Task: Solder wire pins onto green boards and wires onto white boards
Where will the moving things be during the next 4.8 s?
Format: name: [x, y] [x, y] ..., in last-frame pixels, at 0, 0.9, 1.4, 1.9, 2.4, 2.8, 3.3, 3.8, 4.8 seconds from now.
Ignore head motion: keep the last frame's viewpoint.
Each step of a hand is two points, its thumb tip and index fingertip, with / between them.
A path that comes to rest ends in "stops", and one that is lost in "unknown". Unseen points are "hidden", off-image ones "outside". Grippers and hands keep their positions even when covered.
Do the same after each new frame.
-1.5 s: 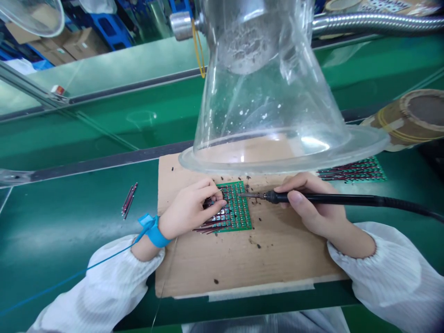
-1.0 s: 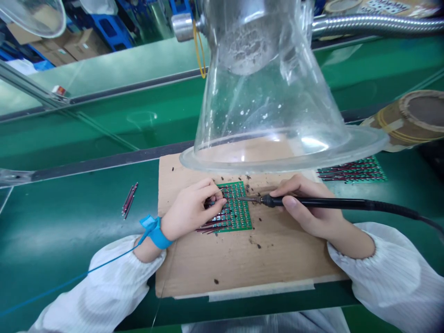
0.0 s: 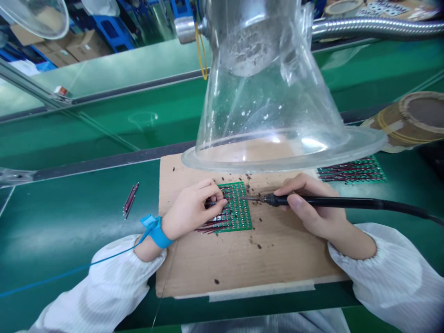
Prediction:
black soldering iron: [307, 201] [304, 202] [306, 200] [310, 196] [300, 193] [287, 206] [291, 203] [294, 208] [293, 214]
left hand: [224, 201]/[218, 205] [223, 198]/[218, 205] [223, 198]/[218, 204] [222, 198]/[218, 204] [168, 180]/[167, 187] [130, 190]/[124, 191] [129, 192]/[129, 196] [124, 179]/[125, 183] [118, 178]/[124, 180]
right hand: [284, 196]/[276, 196] [279, 198]/[271, 197] [285, 194]/[277, 194] [294, 189]/[285, 189] [280, 194]/[274, 183] [264, 204]/[253, 200] [267, 199]/[255, 193] [267, 201]/[254, 197] [272, 212]/[261, 208]

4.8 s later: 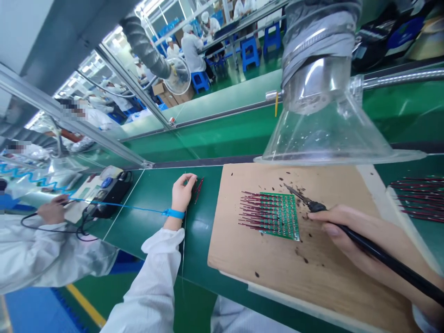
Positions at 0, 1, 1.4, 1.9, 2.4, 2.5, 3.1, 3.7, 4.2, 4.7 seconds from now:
black soldering iron: [350, 233] [353, 230] [365, 230] [367, 229] [373, 224] [375, 226] [385, 215] [374, 228] [373, 229] [371, 232]
left hand: [195, 176]/[196, 178] [217, 183]/[216, 188] [284, 209]/[279, 207] [274, 205]/[275, 208] [276, 212]/[271, 214] [275, 210]/[270, 213] [271, 209]/[270, 211] [273, 215]/[270, 217] stops
right hand: [325, 226]/[312, 221] [321, 217]/[308, 211] [324, 211]/[311, 205] [324, 211]/[312, 205] [329, 208]/[320, 196] [330, 208]/[321, 195] [350, 207]/[346, 199] [340, 221]/[337, 218] [338, 223]/[335, 220] [333, 227]/[329, 222]

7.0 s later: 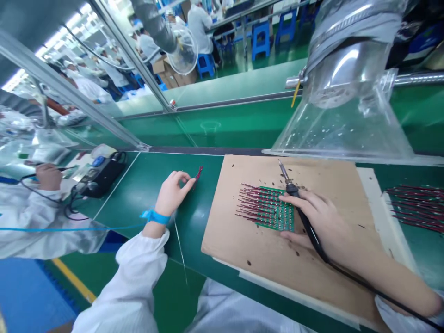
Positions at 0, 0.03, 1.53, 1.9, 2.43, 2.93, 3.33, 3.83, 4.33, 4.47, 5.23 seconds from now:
black soldering iron: [302, 216] [301, 215] [386, 224] [388, 215] [375, 222] [369, 224] [367, 225] [368, 223] [367, 222] [367, 222] [363, 211]
green circuit board with wires: [273, 208] [272, 208] [280, 196] stops
short red-black wire: [180, 185] [178, 188] [274, 192] [272, 191] [271, 193] [271, 195] [271, 194] [271, 194] [272, 195] [272, 194] hidden
left hand: [195, 180]/[192, 182] [190, 183]/[187, 186] [283, 196]/[279, 199] [282, 196]/[278, 199] [278, 198]/[275, 200] [278, 198]/[274, 200] [277, 199]/[273, 200] [278, 199]/[273, 200] [278, 198]/[274, 200] [278, 198]/[274, 200] [251, 180]/[248, 181]
right hand: [282, 230]/[282, 199] [282, 228]/[282, 199] [341, 202]/[347, 189] [365, 201]/[353, 201] [345, 209]/[341, 210] [337, 211]/[333, 211] [335, 212]/[331, 211] [337, 209]/[333, 210] [335, 210]/[332, 209] [337, 209]/[333, 210] [334, 205]/[328, 195]

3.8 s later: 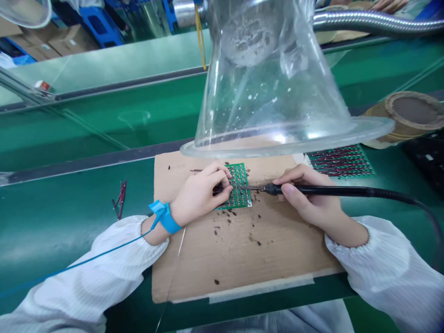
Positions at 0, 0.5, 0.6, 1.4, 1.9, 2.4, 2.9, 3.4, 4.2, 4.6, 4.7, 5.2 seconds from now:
black soldering iron: [305, 190] [304, 189] [304, 189] [299, 179] [287, 187] [291, 189] [291, 188] [290, 189] [311, 184] [316, 181] [314, 185] [309, 191]
short red-black wire: hidden hidden hidden hidden hidden hidden [109, 193] [110, 193] [198, 187] [216, 193] [219, 194] [221, 196]
left hand: [229, 188]/[225, 191] [229, 187]/[225, 191] [229, 187]/[225, 191] [193, 179]/[191, 180] [127, 192]/[124, 197] [117, 189]/[120, 192] [115, 189]/[116, 181] [112, 191]/[115, 184] [208, 185]/[207, 189] [229, 191]/[226, 196] stops
right hand: [280, 184]/[277, 186] [279, 185]/[276, 184] [280, 185]/[277, 186] [277, 180]/[270, 171] [272, 189]/[263, 181] [275, 190]/[265, 181] [278, 191]/[267, 182] [277, 192]/[266, 182] [284, 177]/[277, 172] [294, 172]/[286, 178] [291, 177]/[284, 181] [284, 185]/[278, 189]

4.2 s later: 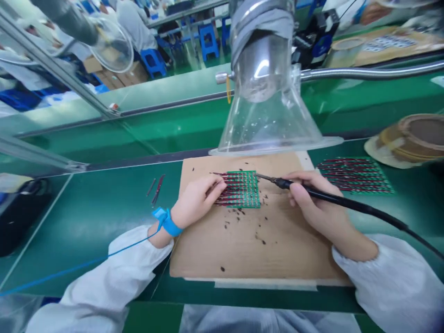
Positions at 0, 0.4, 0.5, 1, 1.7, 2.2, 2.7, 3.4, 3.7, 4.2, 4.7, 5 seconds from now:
black soldering iron: [316, 192] [319, 189] [316, 192] [311, 197] [311, 199] [311, 196] [309, 199] [313, 187] [301, 193] [295, 198] [306, 202] [315, 199]
short red-black wire: [151, 187] [151, 187] [151, 187] [151, 187] [151, 187] [151, 187] [151, 187] [151, 187] [148, 187] [144, 188] [212, 186] [231, 192]
short red-black wire: [216, 187] [230, 195] [232, 196] [234, 197] [234, 198] [234, 198] [235, 197] hidden hidden hidden hidden hidden
left hand: [224, 186]/[223, 190] [242, 194]/[238, 198] [242, 195]/[238, 200] [242, 196]/[237, 200] [242, 196]/[237, 200] [242, 196]/[237, 200] [243, 195]/[237, 199] [243, 196]/[239, 199] [182, 176]/[181, 178] [153, 183]/[153, 185] [222, 187]/[223, 185] [238, 188]/[243, 187]
right hand: [290, 184]/[284, 180] [299, 180]/[293, 185] [296, 184]/[291, 187] [289, 190]/[285, 194] [286, 192]/[283, 196] [289, 190]/[285, 194] [285, 193]/[282, 195] [295, 180]/[288, 179] [280, 187]/[271, 186] [274, 194]/[267, 191] [279, 192]/[269, 189] [285, 185]/[274, 183]

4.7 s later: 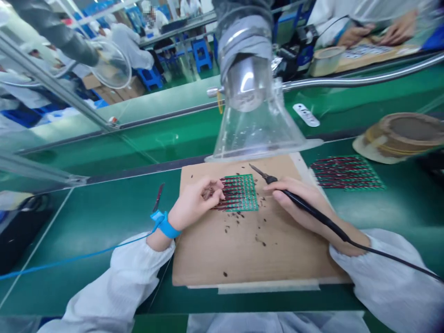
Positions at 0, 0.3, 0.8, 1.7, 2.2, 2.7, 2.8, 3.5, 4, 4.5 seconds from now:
black soldering iron: [300, 202] [307, 198] [309, 193] [305, 200] [303, 202] [306, 202] [306, 200] [303, 203] [303, 204] [310, 200]
short red-black wire: [210, 191] [229, 196] [228, 201] [231, 205] stops
left hand: [219, 192]/[220, 189] [235, 192]/[240, 191] [240, 201]/[240, 203] [240, 205]/[238, 207] stops
right hand: [274, 193]/[265, 191] [279, 186]/[269, 185] [280, 185]/[278, 174] [281, 195]/[285, 201] [280, 199]/[283, 203] [282, 198]/[283, 201] [282, 196]/[283, 200] [279, 200]/[281, 202] [278, 203]/[281, 203] [287, 195]/[287, 199]

